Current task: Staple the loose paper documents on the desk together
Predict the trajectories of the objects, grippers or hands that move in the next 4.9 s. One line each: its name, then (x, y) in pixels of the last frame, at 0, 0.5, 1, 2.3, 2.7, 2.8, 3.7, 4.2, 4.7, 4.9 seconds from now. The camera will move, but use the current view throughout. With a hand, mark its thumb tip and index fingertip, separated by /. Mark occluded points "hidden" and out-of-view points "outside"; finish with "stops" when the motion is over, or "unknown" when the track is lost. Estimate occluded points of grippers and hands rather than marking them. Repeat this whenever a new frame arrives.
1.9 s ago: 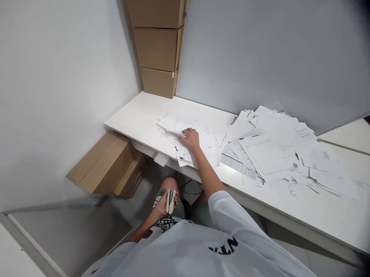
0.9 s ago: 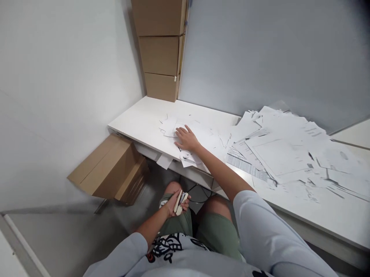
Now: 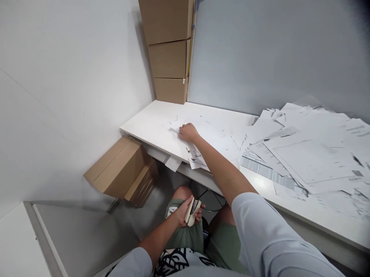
cream stapler: (193, 212) (196, 213) (201, 213) (193, 205) (195, 206) (202, 208) (236, 186) (231, 181) (231, 176) (210, 184)
set of white paper sheets: (185, 129) (202, 104) (236, 141) (230, 154) (230, 154) (232, 154) (239, 151) (237, 156) (236, 155) (272, 135)
left hand: (193, 195)/(201, 204) (197, 197)/(205, 201) (203, 197)/(212, 210) (195, 191)/(204, 199) (199, 191)/(205, 200) (206, 194)/(210, 199) (243, 171)/(234, 176) (239, 168)/(229, 168) (239, 168)/(229, 165) (217, 178)/(210, 175)
right hand: (180, 133)/(181, 132) (218, 101)/(215, 108) (262, 137)/(264, 140) (263, 154)/(268, 147) (257, 158)/(261, 148) (257, 158)/(259, 150) (269, 157)/(268, 147) (270, 158)/(266, 148) (271, 156)/(266, 148) (292, 154)/(292, 148)

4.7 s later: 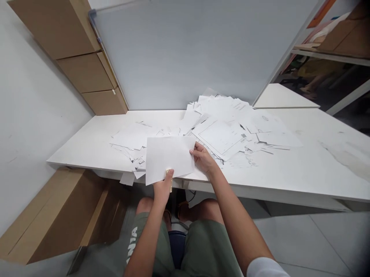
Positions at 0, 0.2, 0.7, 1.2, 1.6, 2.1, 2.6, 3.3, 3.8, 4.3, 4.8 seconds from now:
cream stapler: (169, 178) (156, 194) (144, 221) (146, 212) (146, 214) (147, 213) (152, 212) (149, 212) (173, 225) (172, 224) (175, 217)
set of white paper sheets: (169, 157) (191, 131) (222, 143) stops
set of white paper sheets: hidden hidden (134, 141) (131, 141) (135, 130) (124, 137) (126, 139) (156, 112) (193, 197) (197, 203) (200, 207)
left hand: (172, 169)/(168, 169) (159, 186)/(157, 184) (143, 209)/(146, 209) (147, 201)/(152, 203) (145, 202)/(150, 204) (146, 202)/(151, 204) (152, 201)/(155, 202) (150, 202)/(153, 204) (180, 215)/(173, 207) (157, 209)/(167, 207) (172, 202)/(168, 203)
right hand: (190, 150)/(188, 143) (204, 143)/(205, 137) (226, 148)/(259, 151) (136, 155)/(138, 145) (152, 133)/(152, 139) (142, 144)/(141, 142) (140, 143)/(142, 143) (175, 134)/(175, 136) (224, 190)/(226, 184) (232, 203)/(231, 194) (233, 215)/(223, 204)

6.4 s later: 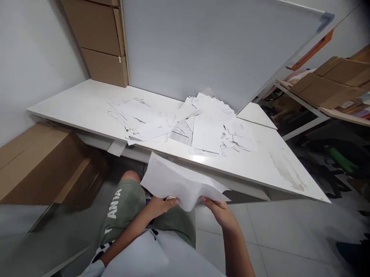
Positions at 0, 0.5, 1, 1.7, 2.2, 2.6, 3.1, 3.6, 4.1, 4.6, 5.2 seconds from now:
cream stapler: (164, 195) (159, 192) (152, 190) (154, 184) (159, 187) (158, 184) (154, 172) (160, 185) (150, 184) (141, 184) (144, 181)
set of white paper sheets: (182, 182) (183, 175) (182, 168) (201, 120) (201, 120) (201, 120) (201, 120) (201, 120) (201, 120) hidden hidden
set of white paper sheets: hidden hidden hidden (140, 115) (138, 110) (144, 107) (161, 138) (172, 153) (168, 142) (210, 122) (206, 125)
right hand: (201, 196)/(195, 190) (203, 189)/(200, 184) (199, 179)/(198, 177) (217, 125)/(226, 123) (144, 118)/(148, 118) (152, 112)/(151, 113) (179, 141)/(179, 141) (182, 169)/(180, 162) (187, 159)/(188, 158) (209, 127)/(217, 121) (145, 134)/(150, 127)

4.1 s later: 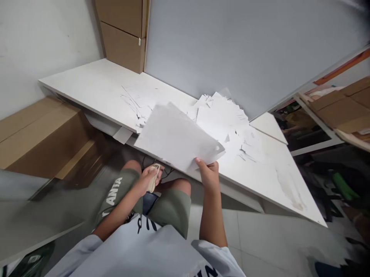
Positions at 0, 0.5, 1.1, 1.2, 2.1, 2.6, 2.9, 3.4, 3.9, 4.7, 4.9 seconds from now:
cream stapler: (153, 178) (142, 175) (145, 173) (146, 174) (155, 174) (155, 170) (152, 168) (148, 166) (150, 166) (152, 178) (166, 165)
set of white paper sheets: (177, 138) (222, 125) stops
set of white paper sheets: hidden hidden hidden hidden (142, 98) (151, 88) (145, 84) (137, 94) (127, 97) (172, 145) (183, 159)
left hand: (157, 171)/(160, 173) (143, 162)/(147, 166) (149, 160)/(152, 166) (151, 161)/(154, 168) (157, 162)/(158, 168) (151, 159)/(153, 163) (154, 161)/(154, 165) (151, 161)/(151, 164) (153, 162)/(153, 165) (145, 161)/(159, 169) (167, 150)/(171, 157)
right hand: (195, 160)/(195, 159) (221, 131)/(230, 126) (153, 126)/(159, 120) (149, 124)/(155, 118) (148, 98)/(153, 92) (163, 94)/(167, 90) (154, 90)/(155, 87) (140, 95)/(143, 92) (131, 99)/(130, 99) (191, 159)/(201, 146) (201, 175)/(208, 163)

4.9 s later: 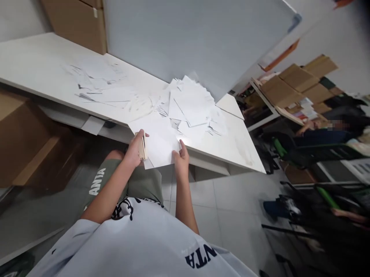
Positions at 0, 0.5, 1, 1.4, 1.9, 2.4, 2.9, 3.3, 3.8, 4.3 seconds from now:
cream stapler: (142, 146) (151, 154) (150, 161) (144, 162) (139, 162) (138, 162) (130, 164) (125, 167) (125, 171) (115, 175)
set of white paper sheets: (157, 139) (164, 143) (168, 153) (166, 151) (168, 155) (164, 153) (156, 153) (142, 139) (133, 146) (126, 158)
left hand: (139, 131)/(146, 139) (148, 142)/(152, 144) (149, 151)/(153, 152) (146, 155)/(147, 155) (141, 152)/(141, 153) (137, 151)/(137, 152) (124, 154)/(130, 155) (132, 164)/(131, 165) (127, 168)/(132, 168) (115, 166)/(114, 159)
right hand: (175, 151)/(180, 141) (184, 155)/(180, 151) (170, 163)/(174, 157) (175, 162)/(178, 157) (180, 162)/(181, 157) (173, 164)/(171, 161) (171, 165)/(169, 165) (162, 154)/(163, 149) (153, 162)/(152, 161) (146, 169)/(143, 170)

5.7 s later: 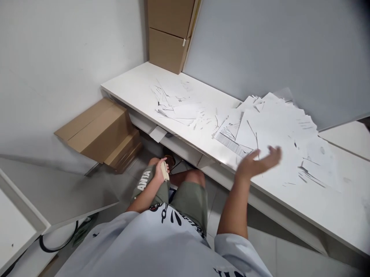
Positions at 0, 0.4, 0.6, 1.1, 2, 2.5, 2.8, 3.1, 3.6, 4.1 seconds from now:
cream stapler: (165, 171) (167, 169) (167, 170) (166, 169) (166, 167) (172, 160) (173, 156) (170, 150) (167, 154) (165, 147)
set of white paper sheets: (185, 114) (182, 113) (179, 114) (179, 112) (189, 134) (187, 145) (182, 143) (175, 138) (176, 141) (179, 141)
left hand: (163, 158)/(167, 159) (162, 157)/(166, 159) (163, 157)/(168, 160) (162, 156)/(167, 159) (164, 153)/(167, 156) (177, 149)/(171, 147) (175, 146)/(170, 143) (171, 140)/(166, 138) (168, 142)/(165, 139) (164, 137)/(160, 137)
right hand: (257, 150)/(268, 144) (176, 121)/(182, 112) (179, 120)/(182, 114) (185, 115)/(188, 116) (202, 148)/(200, 154) (197, 151)/(198, 145) (185, 144)/(186, 132) (182, 141)/(180, 135) (184, 135)/(179, 136) (181, 136)/(180, 127)

